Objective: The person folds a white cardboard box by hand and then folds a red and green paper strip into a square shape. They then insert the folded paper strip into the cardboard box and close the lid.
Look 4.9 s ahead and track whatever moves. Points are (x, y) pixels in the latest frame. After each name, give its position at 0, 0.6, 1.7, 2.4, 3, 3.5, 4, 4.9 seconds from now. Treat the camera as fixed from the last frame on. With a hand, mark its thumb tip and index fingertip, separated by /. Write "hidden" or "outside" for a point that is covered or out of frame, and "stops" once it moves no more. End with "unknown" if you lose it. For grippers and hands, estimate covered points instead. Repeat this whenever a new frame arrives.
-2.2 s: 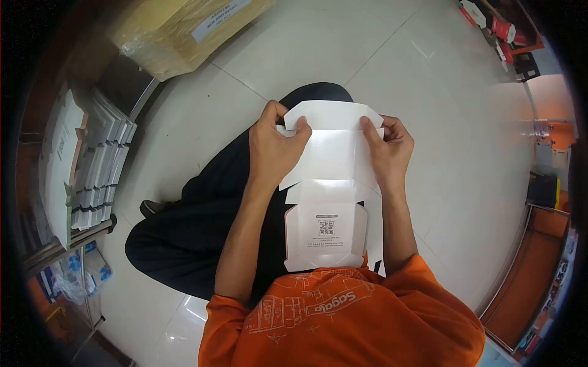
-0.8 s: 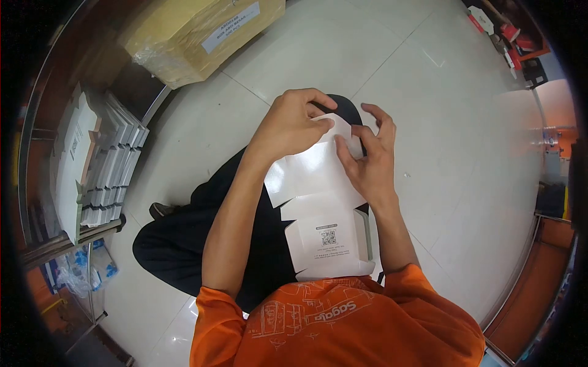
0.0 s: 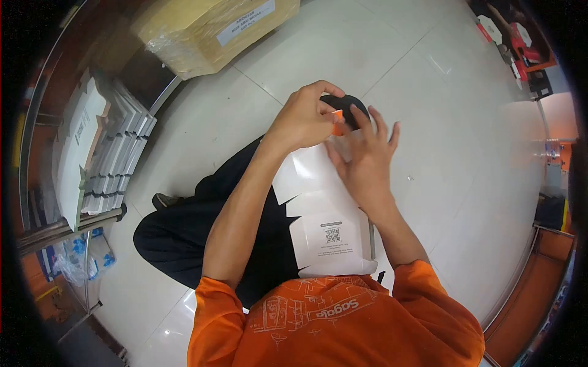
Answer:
white cardboard box blank with orange and green print: (322, 196) (322, 193) (315, 204) (319, 198) (306, 185) (323, 176) (332, 214) (315, 206)
left hand: (336, 116)/(338, 97) (295, 131)/(285, 130) (305, 133)/(299, 134) (304, 137)/(309, 123) (281, 123)/(275, 120) (226, 185)/(237, 157) (259, 255)/(253, 221) (312, 129)/(314, 119)
right hand: (332, 145)/(348, 116) (332, 129)/(344, 119) (314, 128)/(317, 124) (319, 123)/(322, 122) (366, 164)/(380, 143) (398, 176)/(400, 171) (390, 155)/(384, 149) (359, 150)/(353, 140)

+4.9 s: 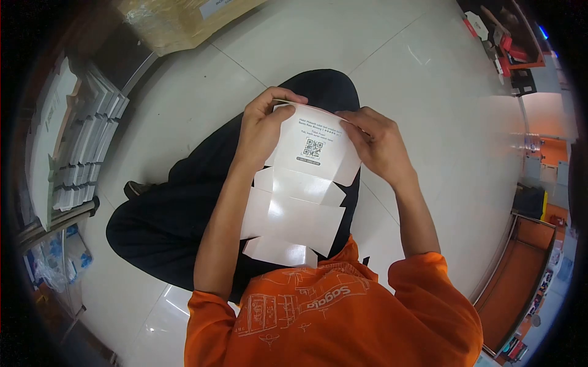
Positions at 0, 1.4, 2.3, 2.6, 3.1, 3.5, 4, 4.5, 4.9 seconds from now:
white cardboard box blank with orange and green print: (300, 185) (306, 179) (304, 178) (308, 178) (305, 183) (311, 184) (310, 183) (301, 177) (309, 184)
left hand: (296, 102)/(299, 92) (349, 102)/(343, 100) (349, 103)/(348, 99) (354, 105)/(352, 100) (344, 102)/(347, 99) (349, 103)/(351, 80) (301, 99)/(294, 94) (296, 99)/(292, 91) (314, 102)/(305, 92)
right hand: (347, 124)/(341, 114) (357, 111)/(362, 113) (358, 121)/(358, 120) (352, 120)/(358, 117) (333, 130)/(351, 110) (338, 123)/(361, 98) (350, 113)/(356, 107) stops

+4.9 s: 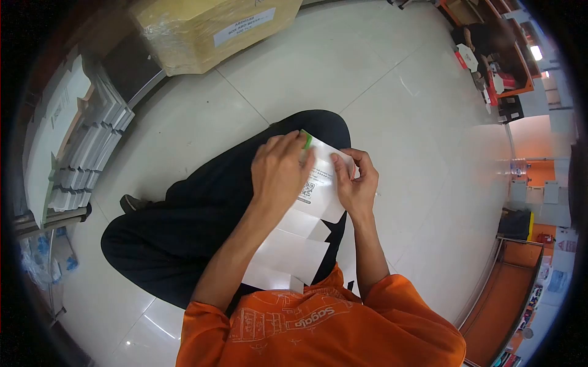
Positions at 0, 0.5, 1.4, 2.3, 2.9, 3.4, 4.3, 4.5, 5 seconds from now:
white cardboard box blank with orange and green print: (299, 218) (295, 213) (292, 218) (292, 216) (300, 217) (301, 220) (301, 224) (289, 220) (306, 207)
left hand: (308, 146)/(301, 136) (304, 145)/(303, 130) (323, 147)/(325, 147) (318, 146)/(321, 137) (308, 151)/(303, 151) (314, 158)/(312, 150) (317, 152)/(308, 151) (304, 173)/(301, 143) (254, 141)/(261, 145)
right hand: (335, 155)/(342, 151) (336, 159)/(342, 151) (343, 167)/(347, 156) (333, 169)/(340, 148) (334, 155)/(334, 151) (340, 157)/(337, 154) (347, 168)/(344, 160) (347, 170)/(346, 162) (336, 142)/(344, 131)

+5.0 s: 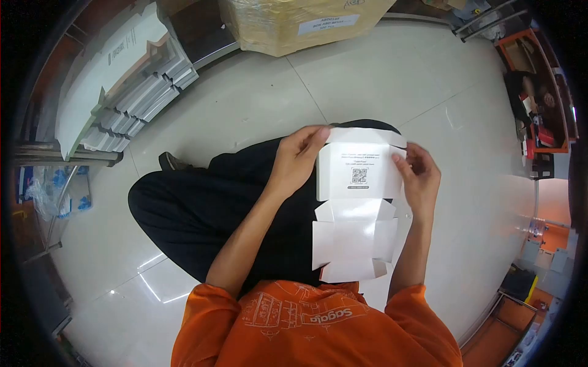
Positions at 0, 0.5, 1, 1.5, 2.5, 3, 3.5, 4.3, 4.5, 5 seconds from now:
white cardboard box blank with orange and green print: (356, 204) (355, 204) (412, 190) (400, 98) (176, 77) (211, 81) (216, 74) (221, 70) (216, 69) (230, 80)
left hand: (327, 129)/(329, 135) (325, 164)/(324, 143) (259, 202)/(264, 154) (361, 124)/(368, 50) (195, 82)/(195, 60) (232, 86)/(232, 67) (244, 87)/(242, 68) (252, 92)/(264, 69) (241, 89)/(256, 51) (263, 94)/(271, 69)
right hand: (397, 152)/(405, 144) (405, 172)/(410, 173) (478, 171)/(484, 160) (441, 186)/(504, 139) (208, 80)/(212, 58) (245, 88)/(245, 65) (244, 83)/(243, 69) (254, 91)/(278, 76) (293, 78)/(315, 65) (274, 97)/(280, 89)

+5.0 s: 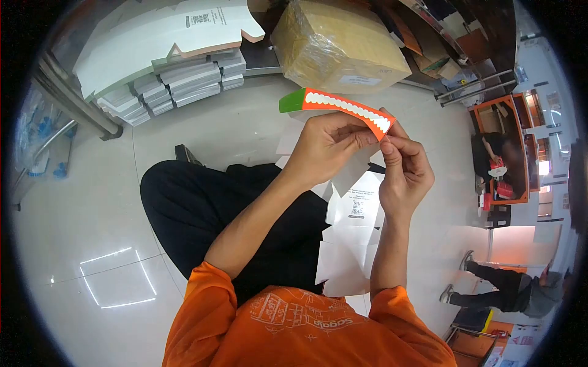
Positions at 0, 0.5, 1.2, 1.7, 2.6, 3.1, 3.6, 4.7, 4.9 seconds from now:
white cardboard box blank with orange and green print: (349, 115) (351, 107) (359, 107) (382, 140) (389, 147) (374, 112) (358, 101) (313, 144) (305, 141)
left hand: (374, 134)/(375, 120) (373, 139)/(382, 128) (371, 129)/(376, 113) (363, 122)/(374, 81) (371, 130)/(386, 84) (308, 75)/(342, 76) (360, 117)/(365, 111) (364, 154)/(363, 150) (355, 150)/(354, 143)
right hand: (382, 139)/(384, 136) (384, 135)/(399, 134) (386, 133)/(406, 117) (441, 133)/(439, 107) (436, 113)/(441, 90) (412, 142)/(420, 145) (364, 170)/(382, 150) (373, 151)/(371, 151) (371, 150)/(368, 147)

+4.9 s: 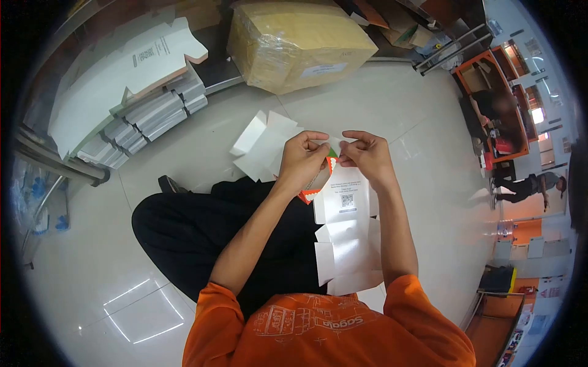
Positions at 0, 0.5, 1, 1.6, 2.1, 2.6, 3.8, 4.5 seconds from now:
white cardboard box blank with orange and green print: (276, 147) (260, 146) (259, 90) (269, 79) (259, 81) (262, 80) (239, 79) (251, 83)
left hand: (329, 144)/(327, 137) (298, 126)/(296, 115) (297, 113)/(304, 114) (299, 116)/(308, 113) (301, 122)/(304, 109) (305, 123)/(307, 110) (295, 121)/(299, 109) (295, 114)/(306, 102)
right hand: (345, 140)/(342, 138) (301, 114)/(313, 126) (309, 119)/(313, 123) (311, 127)/(319, 127) (311, 120)/(319, 119) (314, 126)/(321, 118) (304, 121)/(304, 120) (317, 107)/(327, 89)

